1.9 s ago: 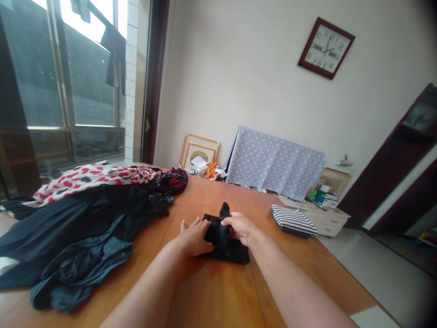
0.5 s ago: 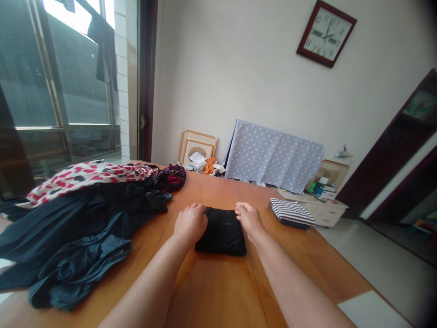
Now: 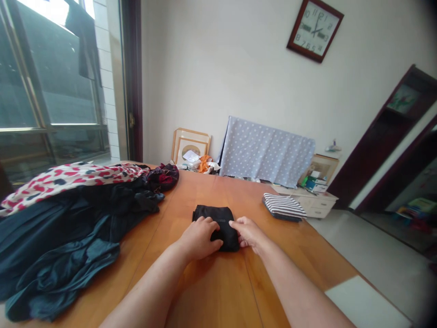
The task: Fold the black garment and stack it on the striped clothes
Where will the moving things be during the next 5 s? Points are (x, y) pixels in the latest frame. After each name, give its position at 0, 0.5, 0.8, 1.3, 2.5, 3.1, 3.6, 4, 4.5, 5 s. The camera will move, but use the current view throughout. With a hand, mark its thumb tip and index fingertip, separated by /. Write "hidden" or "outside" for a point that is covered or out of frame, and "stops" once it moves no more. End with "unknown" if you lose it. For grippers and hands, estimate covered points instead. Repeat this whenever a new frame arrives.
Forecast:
black garment: (216, 227) (218, 223) (225, 226) (227, 241) (265, 282) (267, 283) (268, 284) (263, 279) (273, 293) (281, 298)
left hand: (221, 242)/(220, 233) (221, 244)/(224, 232) (219, 229)/(219, 229) (218, 222)/(223, 215) (233, 270)/(219, 291) (253, 272)/(245, 269) (259, 271)/(251, 260) (253, 256)/(248, 248) (266, 265)/(265, 247) (262, 263)/(263, 256)
right hand: (230, 223)/(233, 224) (231, 221)/(233, 219) (247, 222)/(247, 213) (261, 242)/(258, 238) (311, 305)/(296, 288) (303, 314)/(291, 290) (303, 301)/(292, 278) (283, 266)/(278, 242) (269, 280)/(247, 239) (282, 279)/(275, 268)

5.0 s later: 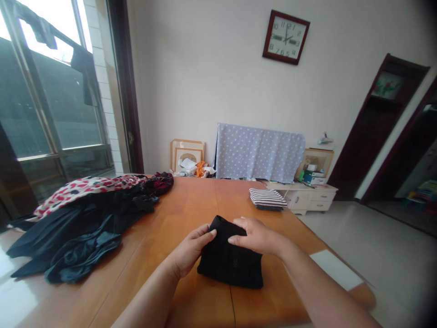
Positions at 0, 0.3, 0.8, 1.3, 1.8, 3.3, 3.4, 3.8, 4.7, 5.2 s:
black garment: (231, 256) (224, 263) (221, 279) (233, 262) (232, 258) (228, 256) (228, 256) (232, 258) (237, 259) (236, 253)
left hand: (216, 233)/(223, 231) (202, 273)/(210, 263) (193, 278)/(209, 286) (202, 279)/(199, 285) (208, 251)/(200, 273) unknown
right hand: (232, 243)/(232, 239) (232, 312)/(236, 308) outside (227, 244)/(228, 242) (225, 231)/(232, 237) (226, 225)/(228, 229) (226, 225)/(229, 229) (229, 221)/(232, 229) (241, 220)/(249, 231) (245, 232)/(244, 230)

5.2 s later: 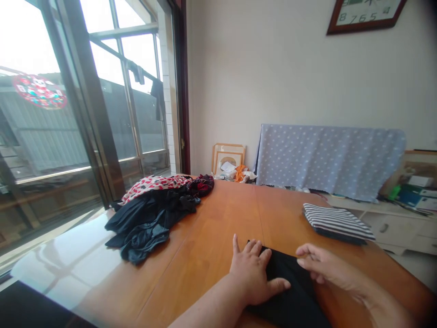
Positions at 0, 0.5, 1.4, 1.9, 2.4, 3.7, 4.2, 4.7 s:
black garment: (287, 287) (285, 291) (278, 284) stops
left hand: (292, 283)/(275, 252) (291, 282)/(275, 252) (282, 272)/(275, 252) (281, 271)/(274, 251) (280, 271)/(274, 251) (223, 217)/(226, 219) (224, 218)/(226, 221) (236, 222)/(236, 226)
right hand: (300, 262)/(298, 258) (306, 263)/(304, 259) (291, 245)/(290, 250) (282, 241)/(287, 248) (287, 242)/(284, 245) (292, 266)/(298, 253) (273, 265)/(284, 249) (240, 265)/(249, 245)

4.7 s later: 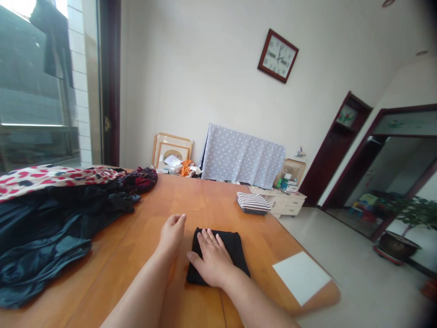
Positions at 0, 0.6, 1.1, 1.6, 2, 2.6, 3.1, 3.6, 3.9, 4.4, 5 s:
black garment: (221, 255) (221, 255) (220, 257) (221, 257) (223, 256) (241, 227) (259, 200) (259, 193) (256, 198) stops
left hand: (186, 215)/(186, 220) (194, 227)/(192, 230) (201, 232)/(196, 235) (210, 250)/(200, 246) (212, 245)/(210, 241) (232, 212)/(221, 200) (251, 194)/(247, 186) (252, 191)/(249, 183) (249, 195)/(245, 187) (249, 196)/(245, 186) (251, 188)/(250, 186)
right hand: (190, 252)/(198, 233) (222, 249)/(226, 236) (241, 253)/(248, 259) (239, 256)/(242, 254) (241, 249)/(244, 252) (257, 222)/(258, 220) (271, 198)/(269, 191) (268, 192)/(269, 184) (265, 196)/(266, 189) (265, 197)/(268, 188) (263, 190)/(261, 187)

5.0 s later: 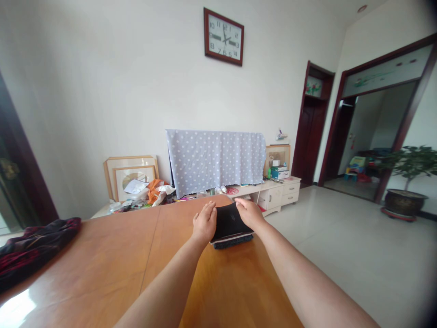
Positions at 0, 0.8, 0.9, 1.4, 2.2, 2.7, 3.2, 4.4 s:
left hand: (216, 210)/(217, 205) (226, 221)/(225, 217) (226, 221)/(225, 217) (207, 218)/(206, 215) (133, 312)/(141, 304) outside outside outside
right hand: (237, 205)/(234, 200) (232, 213)/(229, 209) unknown

